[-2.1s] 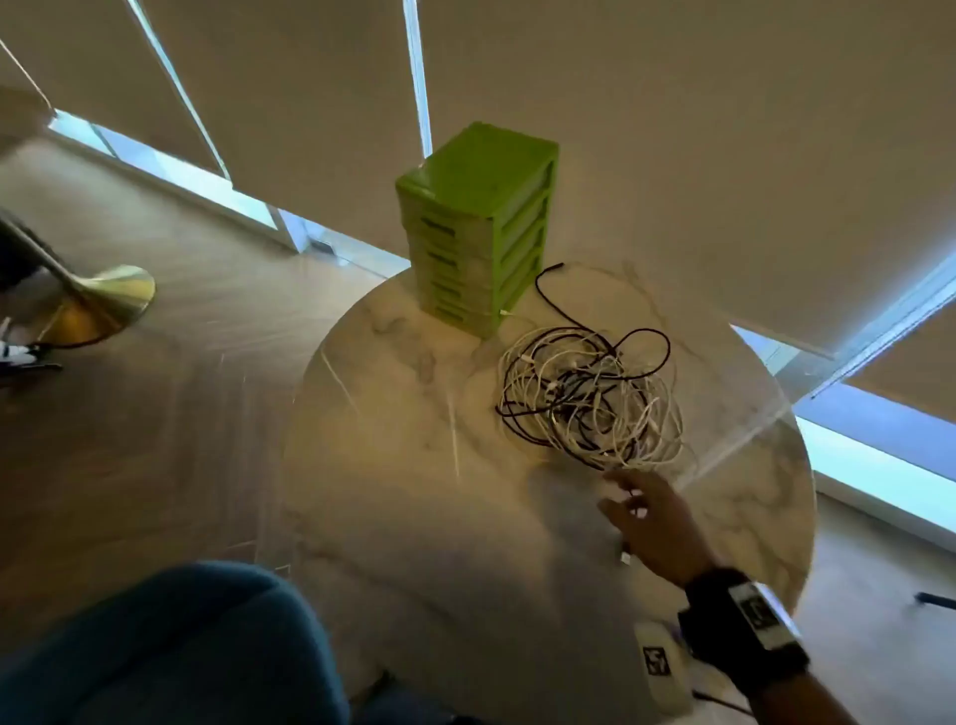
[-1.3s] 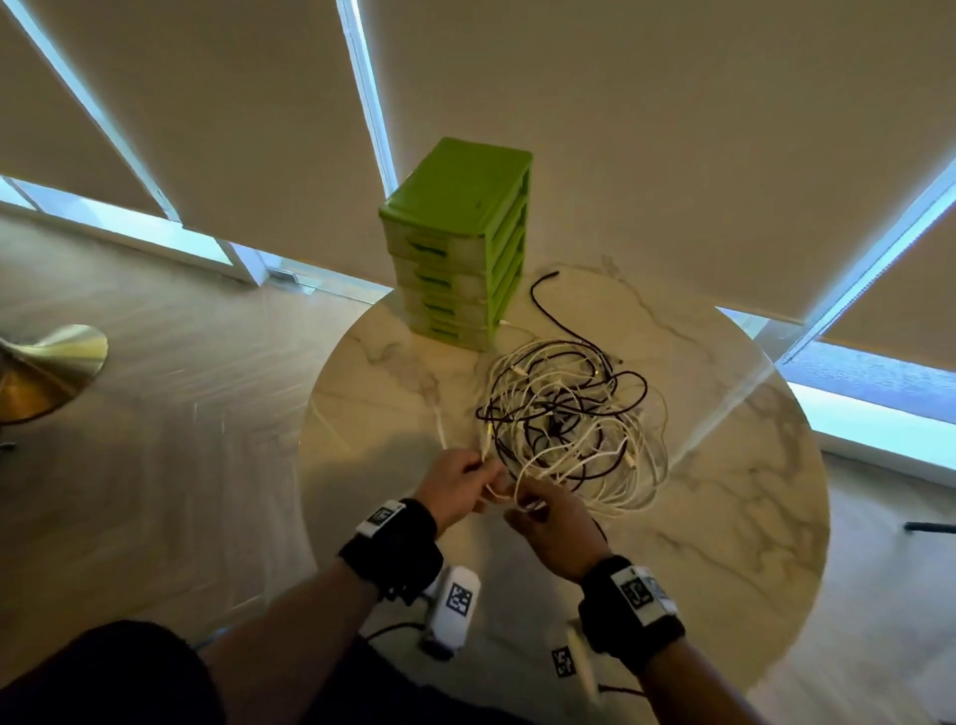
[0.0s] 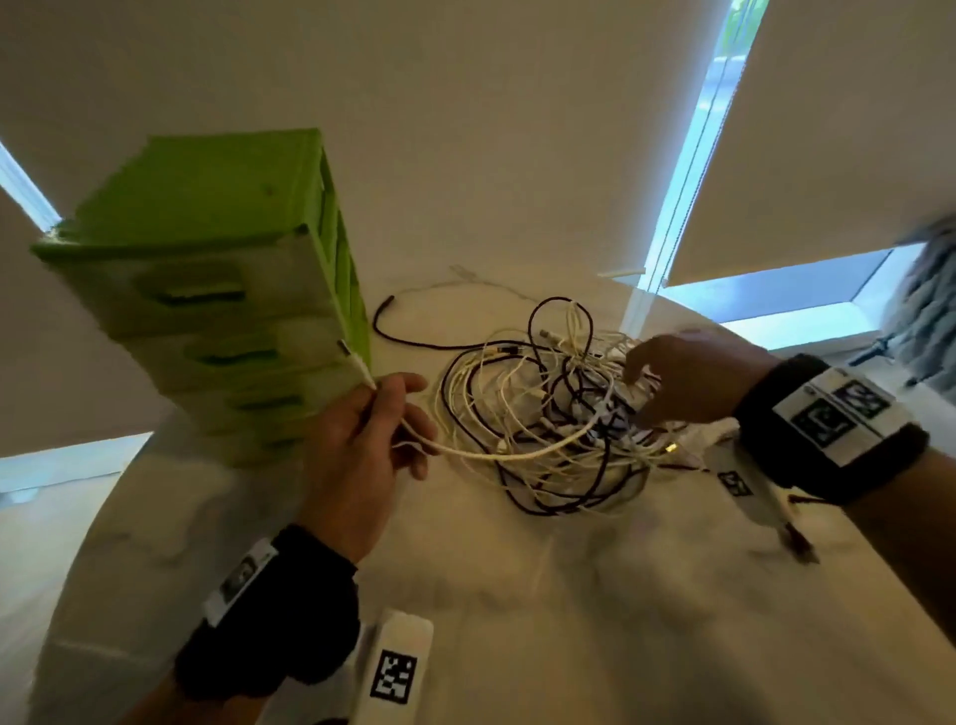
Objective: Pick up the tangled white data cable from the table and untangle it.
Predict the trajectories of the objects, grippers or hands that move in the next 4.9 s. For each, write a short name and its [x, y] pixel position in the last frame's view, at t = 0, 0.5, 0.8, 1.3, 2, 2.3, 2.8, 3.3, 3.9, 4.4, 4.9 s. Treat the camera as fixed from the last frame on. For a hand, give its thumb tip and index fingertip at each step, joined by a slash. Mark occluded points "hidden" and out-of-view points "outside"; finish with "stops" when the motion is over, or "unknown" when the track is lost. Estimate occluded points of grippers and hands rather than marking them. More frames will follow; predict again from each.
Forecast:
white USB data cable: [500, 456] [465, 619] [426, 564] [491, 384] [486, 322] [513, 321] [541, 334] [153, 233] [225, 301] [311, 345] [250, 300]
tangle of black and white cables: [550, 416] [550, 416] [550, 416] [550, 416] [550, 416] [550, 416] [550, 416] [550, 416] [550, 416] [561, 445] [572, 491]
left hand: [387, 379]/[419, 387] [444, 519]/[482, 511] [491, 586]/[488, 584] [398, 332]/[417, 391] [472, 370]/[537, 407] [581, 490]/[535, 491] [605, 459]/[612, 461] [421, 317]/[448, 342] [457, 341]/[473, 309] [544, 345]/[564, 363] [410, 269]/[447, 287]
right hand: [633, 423]/[618, 381] [495, 611]/[481, 618] [473, 615]/[449, 634] [580, 445]/[598, 466] [578, 428]/[572, 442] [595, 372]/[583, 374] [605, 367]/[587, 375] [565, 420]/[569, 424] [538, 367]/[532, 385] [563, 345]/[545, 357] [696, 324]/[709, 313]

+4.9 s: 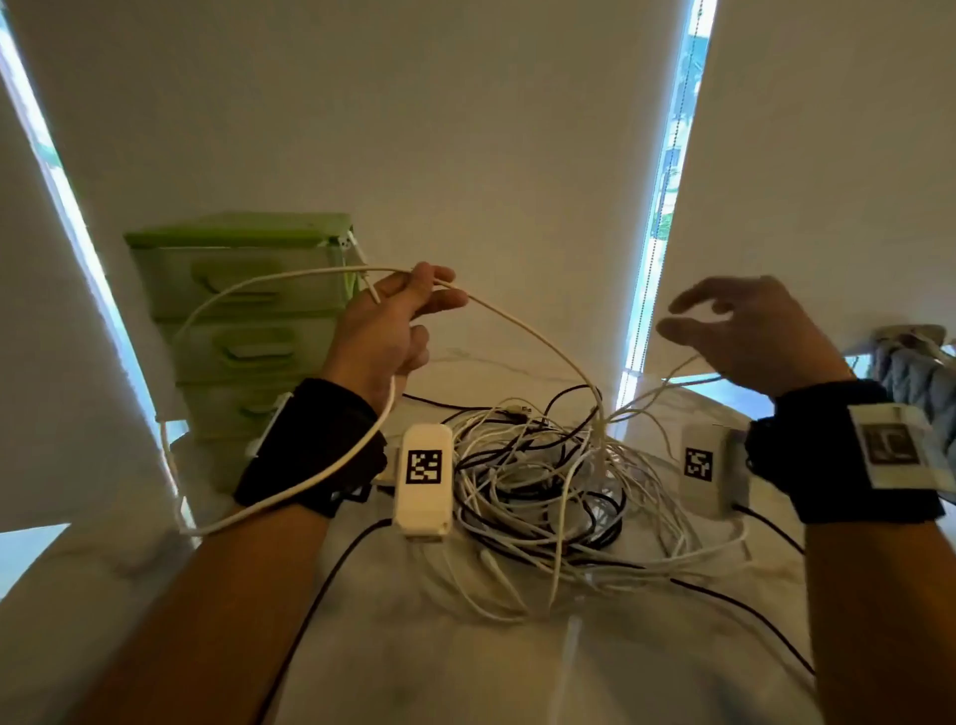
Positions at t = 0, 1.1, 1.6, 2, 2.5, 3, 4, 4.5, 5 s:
white USB data cable: [291, 274] [453, 251] outside outside outside outside outside outside outside
left hand: [420, 266]/[450, 280] [522, 358]/[511, 409] [651, 452]/[653, 499] outside outside outside [528, 450]/[567, 454] [399, 420]/[433, 453] [389, 435]/[427, 465]
right hand: [657, 321]/[666, 315] [924, 374]/[911, 387] outside outside outside outside [737, 664]/[703, 648] [591, 559]/[596, 548] [547, 544]/[542, 543]

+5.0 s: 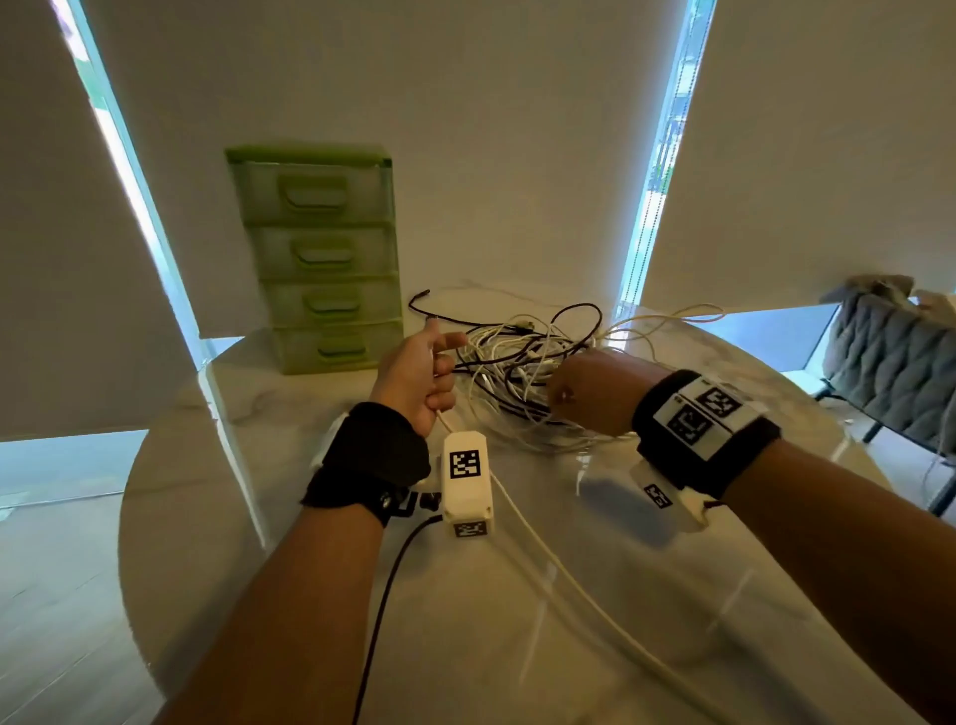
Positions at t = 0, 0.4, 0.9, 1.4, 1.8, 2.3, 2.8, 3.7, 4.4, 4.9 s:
white USB data cable: [565, 571] [561, 592] [534, 572] [550, 556] [557, 567] [475, 541] [506, 596] [489, 573] [490, 568] [502, 569]
white USB data cable: hidden [610, 359] [479, 350] [470, 352] [490, 362] [458, 345] [513, 325] [404, 352] [417, 275] [500, 339]
tangle of black and white cables: [526, 374] [526, 374] [526, 374] [526, 374] [526, 374] [526, 374] [526, 374] [526, 374] [511, 352] [530, 372]
left hand: [434, 321]/[464, 342] [477, 351]/[485, 363] [471, 315]/[484, 327] [437, 299]/[471, 307] [446, 299]/[466, 275] [296, 314]/[287, 309] [500, 323]/[508, 339] [386, 285]/[410, 285] [392, 277]/[405, 281] [487, 308]/[489, 274]
right hand: [552, 399]/[547, 404] [620, 357]/[614, 363] [470, 348]/[486, 374] [459, 335]/[452, 351] [452, 332]/[457, 361] [574, 354]/[577, 357] [485, 301]/[463, 273] [566, 333]/[544, 273] [556, 263]/[556, 301] [528, 307]/[548, 337]

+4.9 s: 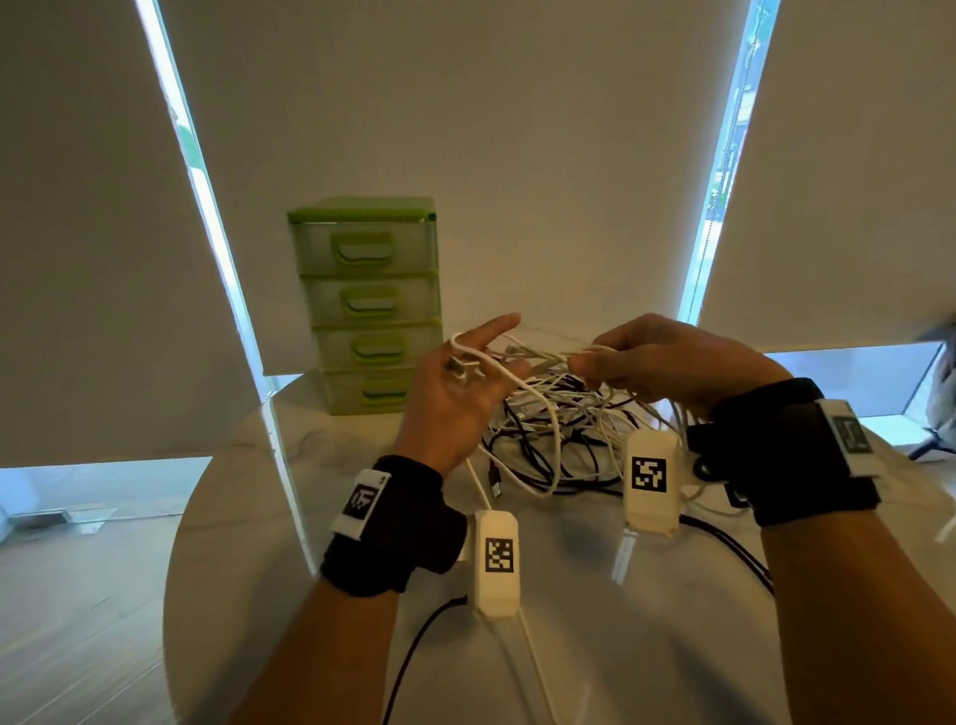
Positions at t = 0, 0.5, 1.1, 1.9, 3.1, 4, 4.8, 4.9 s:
white USB data cable: [530, 646] [488, 651] [510, 652] [508, 638] [500, 616] [487, 617] [465, 640] [474, 639]
white USB data cable: [535, 392] [539, 405] [547, 405] [514, 408] [528, 334] [524, 364] [539, 338] [536, 336]
tangle of black and white cables: [571, 422] [572, 426] [563, 433] [564, 426] [564, 437] [534, 484] [564, 462] [564, 462]
left hand: [522, 360]/[523, 325] [528, 375]/[533, 399] [511, 368]/[532, 397] [510, 383]/[522, 386] [498, 384]/[515, 400] [524, 394]/[524, 406] [538, 453]/[522, 478] [525, 405]/[529, 439]
right hand: [564, 359]/[584, 391] [557, 335]/[572, 361] [539, 340]/[532, 345] [615, 284]/[602, 268] [614, 270]/[605, 274] [494, 432]/[485, 417] [546, 237]/[509, 235] [541, 240]/[513, 222]

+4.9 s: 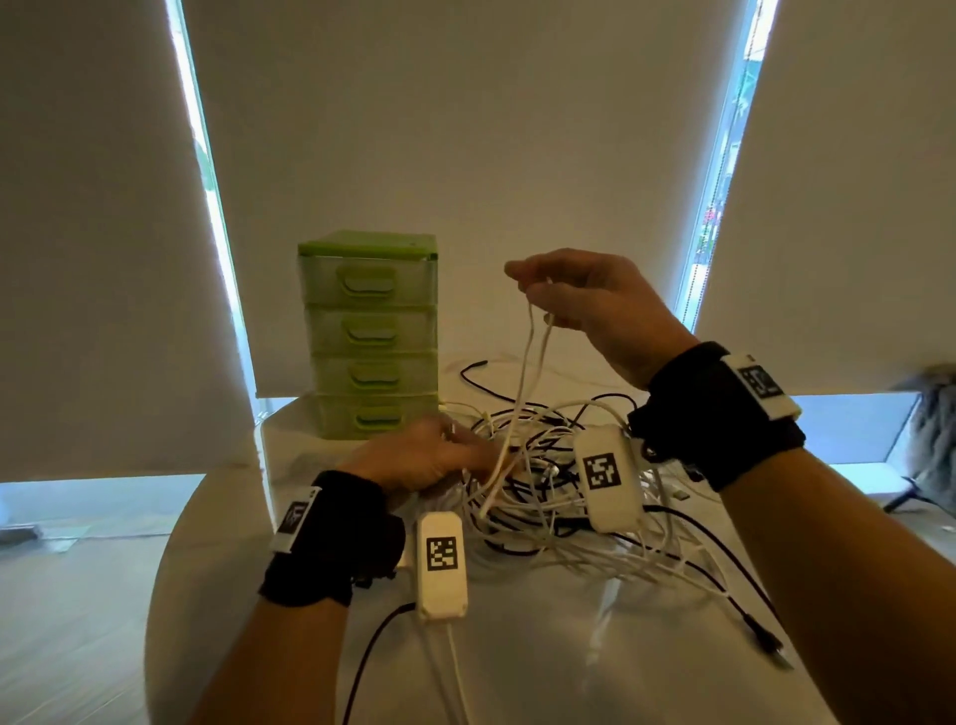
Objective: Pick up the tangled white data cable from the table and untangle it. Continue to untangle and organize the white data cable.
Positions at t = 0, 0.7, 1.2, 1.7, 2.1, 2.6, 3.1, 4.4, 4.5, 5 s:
white USB data cable: [454, 665] [497, 658] [508, 680] [524, 707] outside outside outside outside outside outside
white USB data cable: [526, 374] [514, 263] [555, 320] [578, 355] [270, 385] outside outside outside outside outside
left hand: [513, 438]/[515, 470] [435, 336]/[455, 353] [496, 359]/[512, 385] [479, 353]/[494, 381] [527, 418]/[558, 374] [846, 421]/[880, 534] outside [882, 495]/outside [819, 440]/[874, 491] [465, 381]/[489, 387]
right hand: [534, 287]/[509, 270] [536, 383]/[531, 330] [505, 369]/[494, 374] [581, 453]/[565, 389] [563, 438]/[550, 457] [812, 665]/[733, 564] outside [903, 593]/[841, 510] [838, 656]/[788, 625] [616, 642]/[618, 695]

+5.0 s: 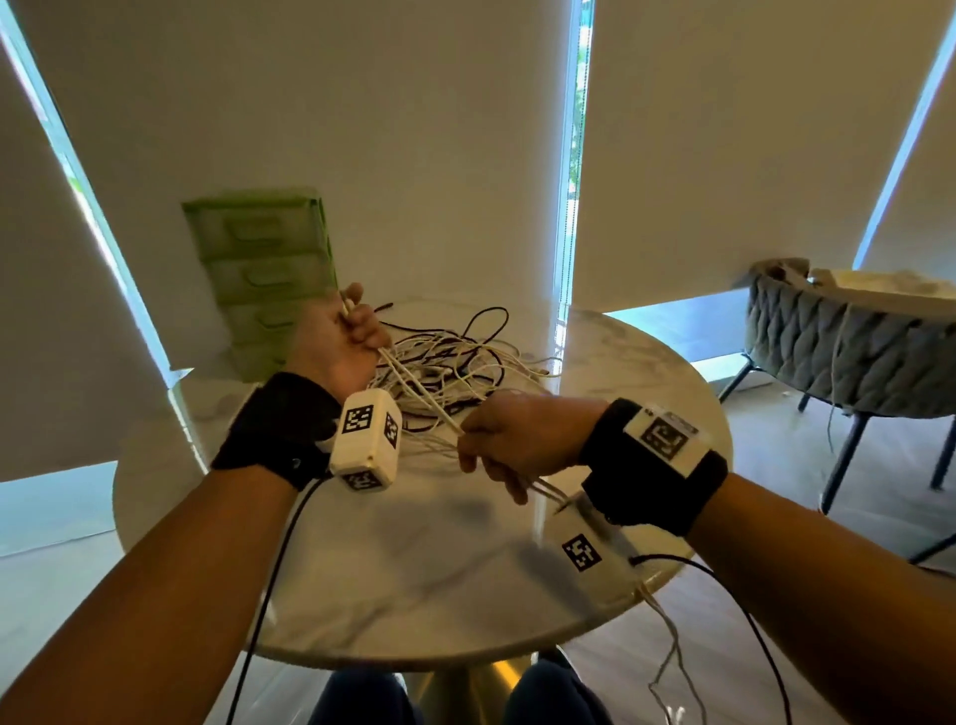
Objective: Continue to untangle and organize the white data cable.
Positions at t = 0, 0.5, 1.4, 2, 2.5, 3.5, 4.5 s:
white USB data cable: [530, 486] [432, 467] [417, 515] [419, 496] [411, 496] [418, 475] [359, 509]
white USB data cable: [541, 481] [452, 458] [459, 491] [452, 477] [438, 476] [439, 469] [400, 501]
white USB data cable: hidden hidden [414, 332] [383, 345] [383, 343] [395, 324] [380, 313]
left hand: [347, 296]/[364, 294] [305, 301]/[317, 300] [332, 329]/[343, 329] [307, 299]/[361, 313] [327, 299]/[357, 309] [385, 318]/[402, 331] [408, 337]/[405, 336]
right hand: [464, 438]/[468, 469] [429, 398]/[436, 415] [428, 308]/[420, 321] [378, 333]/[367, 338] [371, 325]/[363, 323] [387, 312]/[384, 306] [379, 285]/[373, 292]

